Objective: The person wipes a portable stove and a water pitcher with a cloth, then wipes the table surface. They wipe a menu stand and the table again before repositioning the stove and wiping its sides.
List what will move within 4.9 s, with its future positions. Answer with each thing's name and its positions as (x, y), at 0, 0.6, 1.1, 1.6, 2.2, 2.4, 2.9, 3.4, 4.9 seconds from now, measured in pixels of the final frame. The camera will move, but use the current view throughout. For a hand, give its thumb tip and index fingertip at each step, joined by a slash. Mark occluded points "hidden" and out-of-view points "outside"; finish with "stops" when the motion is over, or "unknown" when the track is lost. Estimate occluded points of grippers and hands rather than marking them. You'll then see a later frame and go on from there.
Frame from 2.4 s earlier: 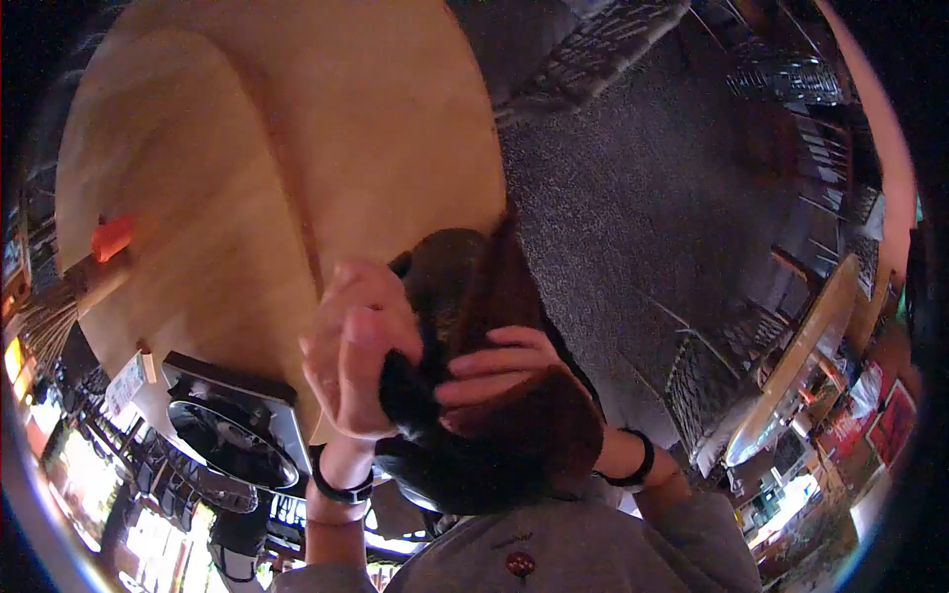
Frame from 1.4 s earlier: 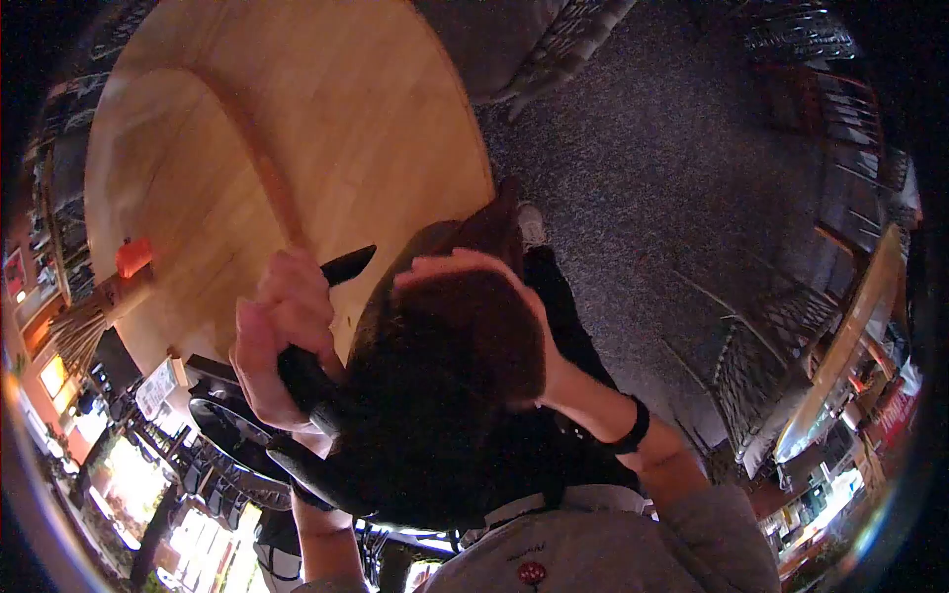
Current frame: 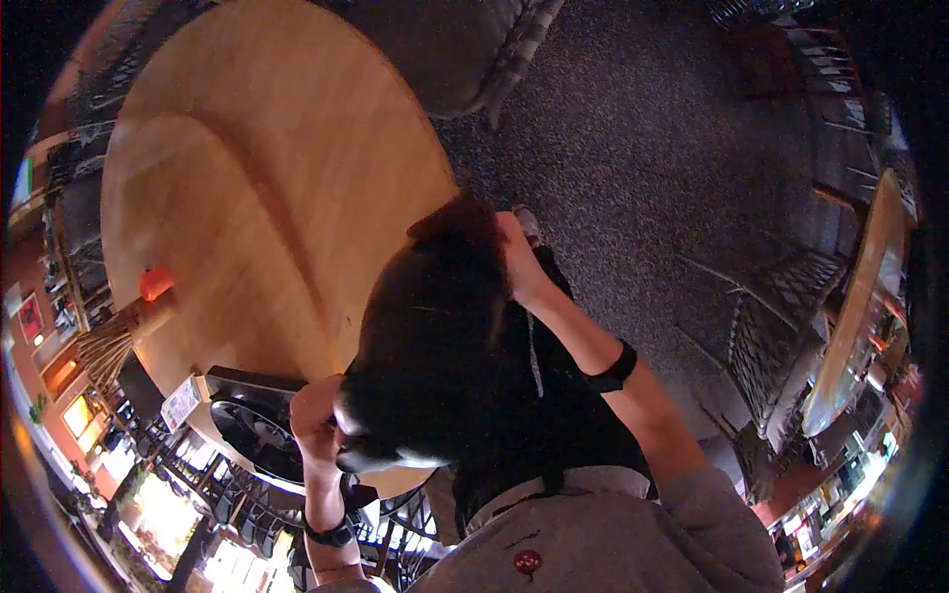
black thermos pitcher: (423, 356) (388, 337) (350, 311) (327, 297) (304, 294) (299, 286) (315, 279) (353, 333) (333, 335)
brown cloth: (467, 245) (456, 244) (429, 261) (452, 210) (402, 255) (409, 232) (438, 197) (366, 231) (411, 200)
left hand: (348, 423)/(352, 399) (323, 407)/(306, 395) (329, 404)/(368, 412) (312, 399)/(376, 419) (302, 378)/(362, 378) (299, 376)/(366, 382) (286, 387)/(346, 404) (243, 364)/(233, 351) (221, 309)/(247, 311)
right hand: (459, 233)/(438, 235) (433, 279)/(430, 220) (422, 290)/(410, 231) (433, 222)/(414, 195) (362, 348)/(347, 281) (360, 317)/(355, 218) (452, 202)/(433, 203) (378, 301)/(344, 257) (374, 224)/(368, 222)

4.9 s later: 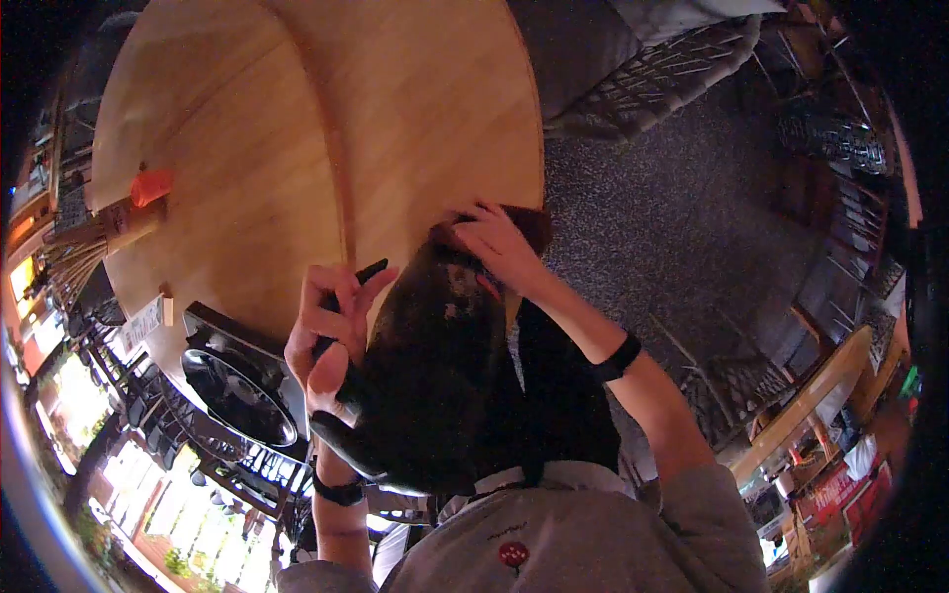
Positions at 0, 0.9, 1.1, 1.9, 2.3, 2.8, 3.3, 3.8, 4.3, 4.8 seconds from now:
black thermos pitcher: (423, 371) (455, 356) (466, 366) (113, 305) (130, 262) (138, 251) (176, 242) stops
brown cloth: (504, 233) (557, 298) (572, 300) (576, 281) (572, 324) (587, 346) (567, 366) (520, 472) (423, 339) (407, 395)
left hand: (337, 350)/(357, 347) (367, 433)/(346, 412) (391, 488)/(381, 470) (96, 430)/(93, 424) (93, 375)/(101, 374) (93, 353)/(107, 352) (376, 567)/(355, 561) (474, 532)/(468, 527) (448, 525)/(443, 521) (458, 505)/(455, 499)
right hand: (460, 242)/(448, 232) (604, 252)/(598, 274) (599, 251)/(593, 269) (618, 238)/(605, 245) (628, 287)/(612, 295) (663, 314)/(646, 318) (580, 338)/(584, 352) (509, 462)/(509, 446) (445, 356)/(429, 333) (376, 384)/(348, 366)

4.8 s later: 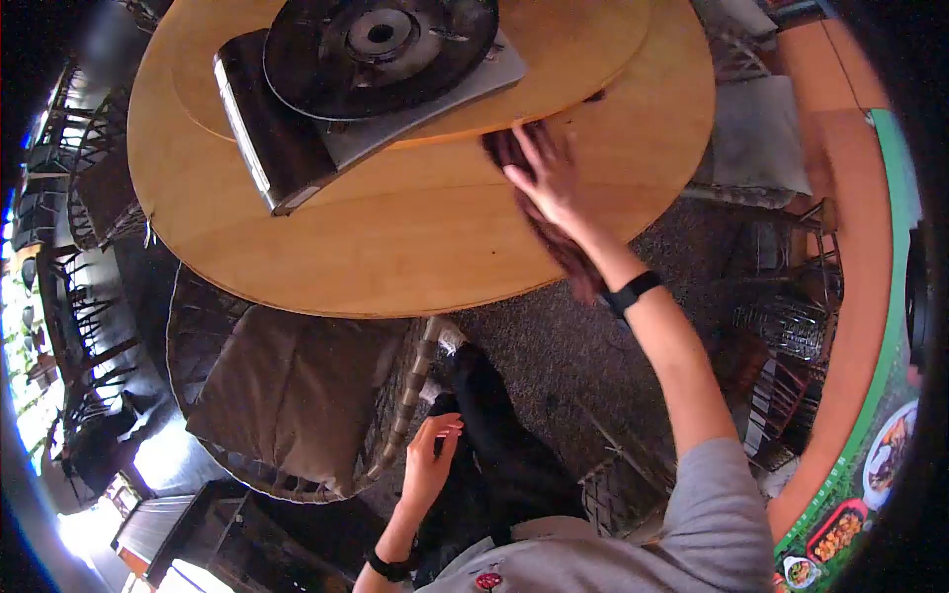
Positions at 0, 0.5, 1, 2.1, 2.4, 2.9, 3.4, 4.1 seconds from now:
brown cloth: (541, 208) (509, 210) (368, 255) (263, 240) (233, 232) (209, 213) (168, 163) (64, 394)
left hand: (455, 432)/(456, 419) (386, 430)/(388, 418) (264, 460)/(260, 445) (162, 397)/(143, 361) (125, 336)/(123, 313) (104, 243)/(109, 232) (101, 202)/(106, 197) (61, 370)/(57, 346)
right hand: (513, 175)/(528, 128) (539, 251)/(496, 166) (363, 266)/(364, 186) (255, 232)/(263, 164) (227, 226)/(239, 157) (208, 200)/(222, 157) (162, 189)/(169, 167) (61, 398)/(70, 393)

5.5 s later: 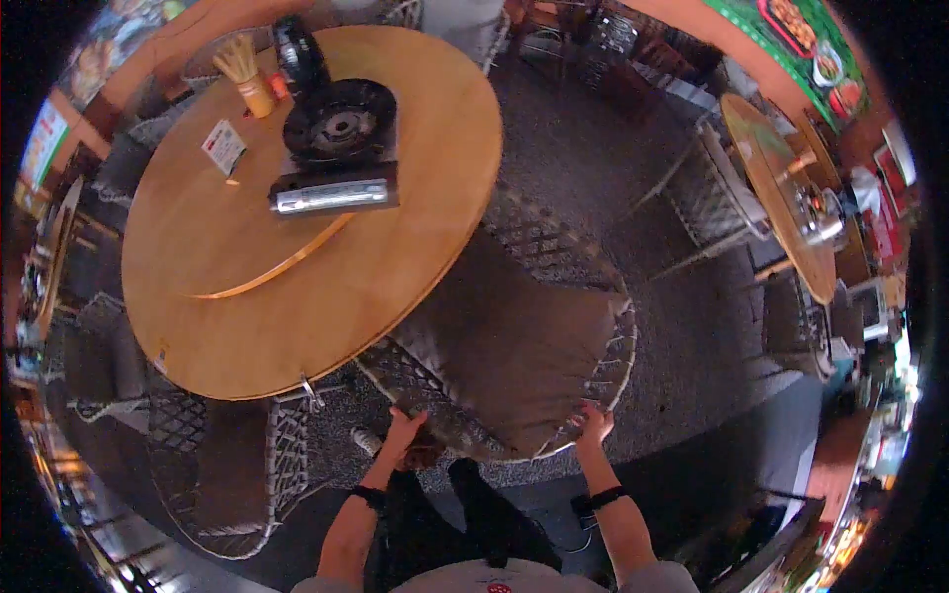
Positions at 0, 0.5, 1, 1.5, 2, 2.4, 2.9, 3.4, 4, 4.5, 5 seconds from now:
brown cloth: (421, 449) (459, 386) (386, 388) (348, 387) (331, 375) (355, 407) (284, 398) (253, 338) (290, 283) (263, 330) (219, 325)
wicker chair with brown cushion: (504, 338) (536, 287) (540, 279) stops
left hand: (428, 411)/(401, 401) (474, 361)/(453, 359) (363, 392)/(365, 363) (314, 425)/(326, 420) (332, 395)/(328, 366) (344, 377)/(348, 347) unknown
right hand: (590, 404)/(598, 400) (641, 323)/(653, 322) (415, 387)/(415, 382) (393, 349)/(398, 352) (309, 362)/(315, 370) (388, 413)/(367, 382) (278, 414)/(253, 395) (255, 369)/(235, 343) (286, 297)/(274, 271) (255, 357)/(243, 338) (207, 336)/(203, 315)

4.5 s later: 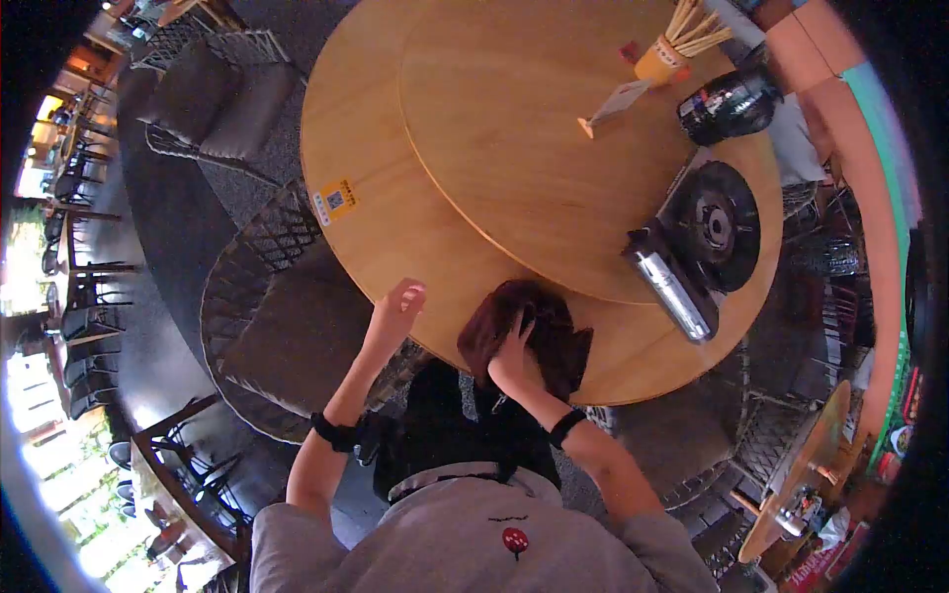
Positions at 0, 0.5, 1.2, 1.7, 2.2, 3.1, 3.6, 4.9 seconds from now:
brown cloth: (525, 335) (465, 266) (402, 189) (433, 232) (475, 273) (419, 210) (457, 253) (610, 450)
left hand: (421, 296)/(423, 290) (349, 286)/(352, 283) (342, 290)/(343, 285) (355, 296)/(358, 291) (375, 279)/(377, 274) (349, 281)/(353, 276) (368, 292)/(371, 288) (502, 419)/(491, 404)
right hand: (492, 346)/(494, 317) (429, 249)/(445, 228) (378, 192)/(384, 163) (411, 229)/(419, 196) (440, 264)/(444, 238) (395, 209)/(402, 185) (423, 256)/(441, 227) (628, 448)/(637, 438)

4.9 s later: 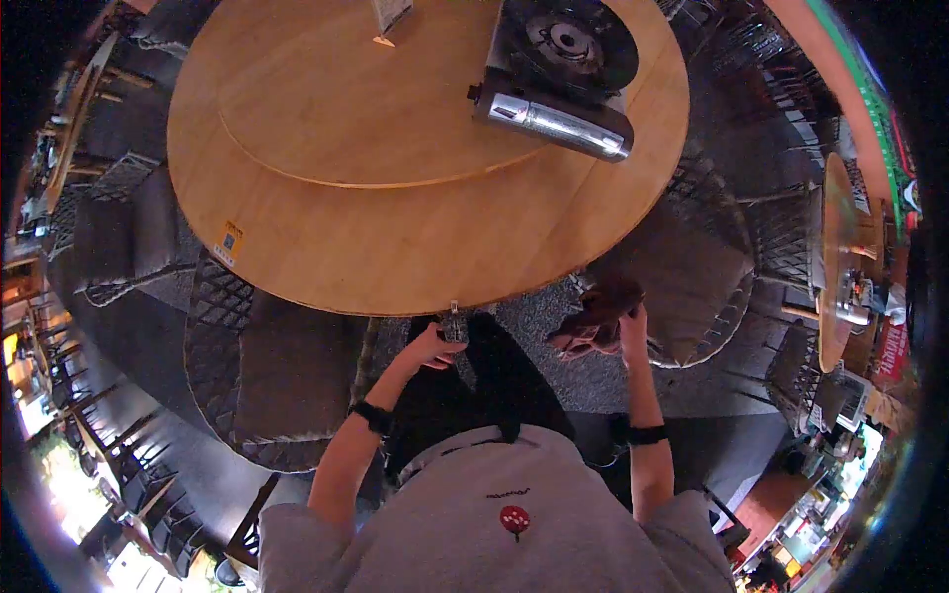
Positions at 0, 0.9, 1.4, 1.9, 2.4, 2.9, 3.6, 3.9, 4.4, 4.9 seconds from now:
brown cloth: (598, 319) (600, 318) (619, 334) (591, 339) (589, 325) (482, 217) (445, 98) (391, 138) (421, 123) (433, 214)
left hand: (460, 343)/(449, 335) (583, 367)/(573, 322) (617, 361)/(604, 361) (604, 315)/(581, 315) (279, 168)/(284, 172) (267, 155)/(276, 164) (307, 173)/(320, 176) (289, 178)/(310, 182) (291, 185)/(305, 190) (283, 190)/(294, 187)
right hand: (616, 307)/(622, 292) (622, 328)/(602, 302) (648, 317)/(625, 313) (598, 386)/(597, 353) (627, 322)/(605, 290) (496, 224)/(514, 180) (402, 90)/(412, 83) (359, 170)/(355, 165) (412, 125)/(417, 113) (425, 233)/(427, 222)

